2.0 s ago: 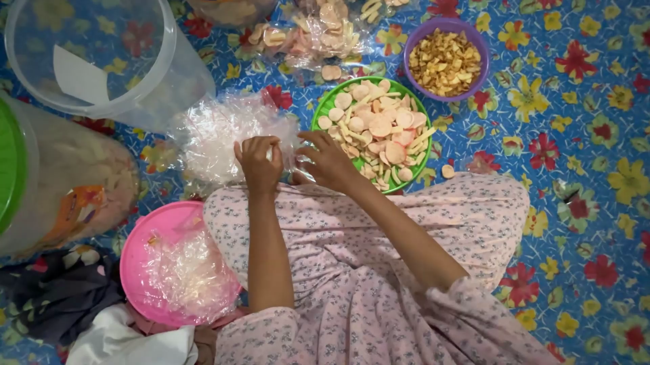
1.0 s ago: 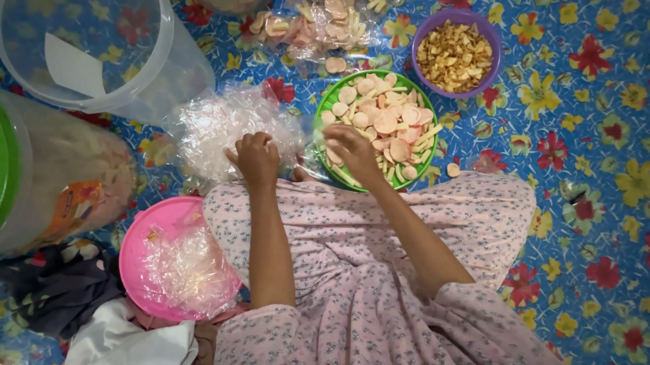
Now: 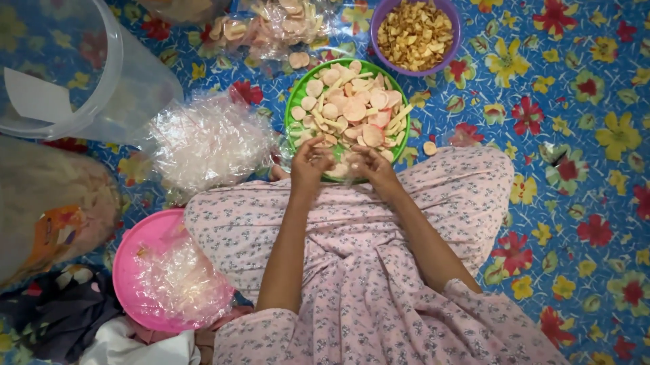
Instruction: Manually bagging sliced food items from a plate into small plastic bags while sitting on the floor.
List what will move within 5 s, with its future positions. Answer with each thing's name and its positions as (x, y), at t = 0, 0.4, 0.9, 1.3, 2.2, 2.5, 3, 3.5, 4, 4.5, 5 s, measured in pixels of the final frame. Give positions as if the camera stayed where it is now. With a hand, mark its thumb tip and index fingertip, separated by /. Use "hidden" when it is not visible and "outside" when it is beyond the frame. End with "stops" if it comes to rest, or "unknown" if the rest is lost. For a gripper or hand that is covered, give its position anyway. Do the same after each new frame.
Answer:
small clear plastic bag: (341, 162) (338, 161) (348, 165) (347, 166) (344, 165) (344, 164) (347, 162) (345, 162) (329, 157) (337, 160) (342, 162)
round pink cracker slice: hidden hidden hidden hidden hidden hidden hidden hidden (340, 172) (352, 159) (352, 155)
left hand: (330, 158)/(321, 136) (320, 154)/(315, 139) (351, 168)/(347, 159) (346, 164)/(344, 160) (340, 163)/(339, 151) (329, 159)/(329, 146) (343, 163)/(331, 142) (343, 162)/(338, 150) (326, 153)/(318, 143) (327, 158)/(322, 148) (332, 162)/(327, 151)
right hand: (352, 168)/(353, 147) (354, 163)/(352, 158) (349, 169)/(350, 165) (349, 168)/(351, 164) (360, 169)/(353, 161) (360, 167)/(355, 162) (360, 167)/(355, 163) (357, 163)/(355, 154) (344, 183)/(346, 168) (355, 163)/(358, 156) (356, 162)/(359, 155)

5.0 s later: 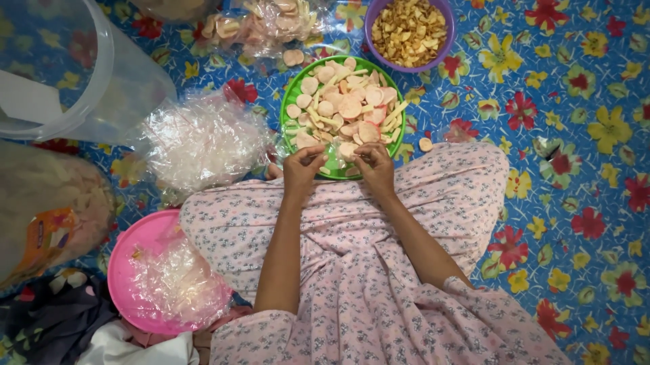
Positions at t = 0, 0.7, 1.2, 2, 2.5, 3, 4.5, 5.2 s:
round pink cracker slice: (348, 150) (345, 156) (338, 162) hidden hidden hidden (344, 157) (337, 159)
left hand: (328, 158)/(323, 147) (329, 157)/(325, 146) (337, 158)/(331, 149) (341, 163)/(337, 154) stops
right hand: (353, 157)/(355, 150) (354, 158)/(354, 150) (346, 162)/(347, 154) (347, 166)/(349, 158) (347, 171)/(343, 166) (350, 172)/(343, 163) (348, 160)/(352, 153) (351, 158)/(350, 156)

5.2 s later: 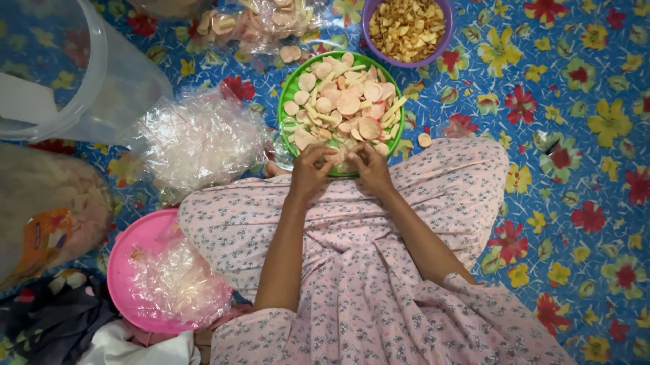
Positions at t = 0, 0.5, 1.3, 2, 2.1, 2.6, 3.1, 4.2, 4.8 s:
small clear plastic bag: (339, 158) (323, 147) (315, 140) (329, 150) (330, 150) (336, 155) (338, 156) (335, 168) (332, 170)
round pink cracker slice: (334, 157) (321, 145) (315, 139) (321, 148) (322, 149) (329, 153) (331, 153) (330, 176) (328, 179)
round pink cracker slice: hidden hidden (341, 125) (350, 148) (349, 149) (345, 150) (345, 153) (335, 170) (332, 172)
left hand: (338, 166)/(338, 154) (327, 151)/(324, 143) (321, 145)/(313, 136) (328, 156)/(324, 142) (331, 157)/(327, 143) (338, 166)/(331, 142) (341, 162)/(331, 132) (337, 162)/(331, 142) (337, 160)/(331, 149)
right hand: (349, 155)/(348, 153) (346, 146)/(343, 136) (344, 134)/(341, 128) (350, 154)/(355, 145) (350, 154)/(355, 144) (349, 156)/(355, 146) (351, 155)/(358, 143) (349, 159)/(351, 145) (340, 166)/(340, 160)

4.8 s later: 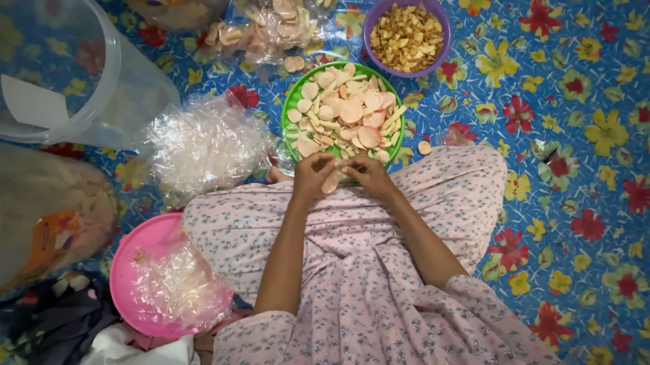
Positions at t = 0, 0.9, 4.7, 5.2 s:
left hand: (339, 165)/(334, 155) (327, 154)/(324, 150) (244, 137)/(238, 135) (187, 133)/(185, 128)
right hand: (342, 172)/(342, 166) (351, 157)/(349, 160) unknown

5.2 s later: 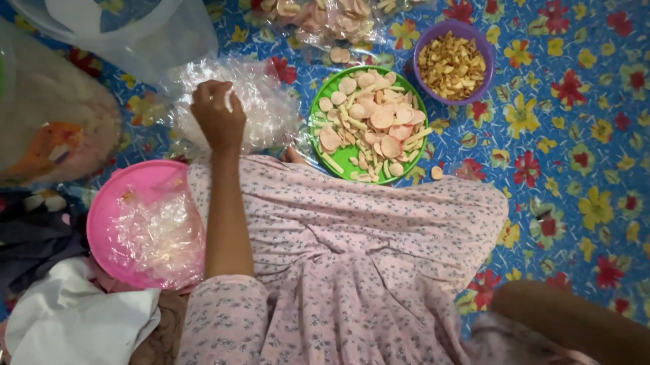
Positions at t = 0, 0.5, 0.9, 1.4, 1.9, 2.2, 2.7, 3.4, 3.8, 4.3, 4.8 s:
small clear plastic bag: hidden (198, 83) (206, 78) (343, 141) (376, 162) (396, 163) (410, 165) (380, 166) (360, 167) stops
left hand: (232, 93)/(232, 88) (211, 96)/(190, 75) (205, 84)/(199, 67) (347, 155)/(340, 117) (350, 162)/(340, 129) (348, 164)/(336, 130) (365, 146)/(362, 120) (369, 167)/(366, 147) (346, 163)/(346, 140) (364, 169)/(361, 164) (358, 169)/(357, 166)
right hand: (551, 255)/(556, 251) (360, 173)/(365, 182) (350, 189)/(352, 188) (386, 164)/(367, 172) (391, 169)/(391, 164) (406, 169)/(409, 165) (420, 172)/(422, 167) (388, 171)/(389, 167) (376, 171)/(374, 168) (360, 173)/(364, 171) (360, 175)/(364, 173)

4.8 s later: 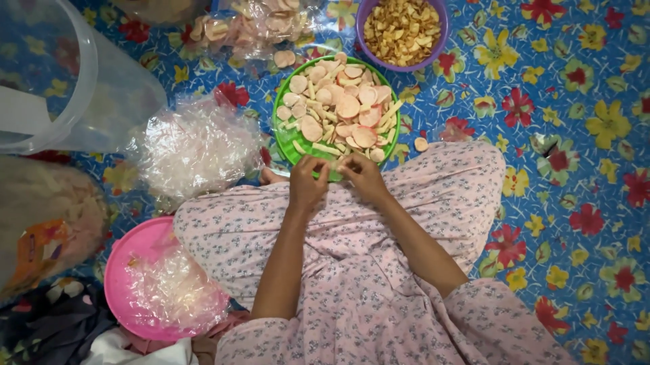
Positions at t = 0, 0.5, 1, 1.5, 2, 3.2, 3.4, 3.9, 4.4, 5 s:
large round pink cracker slice: (364, 137) (364, 137) (364, 137) (364, 137) (364, 137) (354, 156) (350, 158) (349, 159) (339, 161) (333, 165)
right hand: (336, 172)/(339, 169) (340, 166)/(336, 165) (348, 163)/(344, 164) (343, 171)/(337, 167) (373, 145)/(377, 130) (362, 153)/(361, 146) (359, 157)/(358, 149) (357, 157)/(357, 151) (348, 164)/(346, 153) (341, 170)/(341, 159)

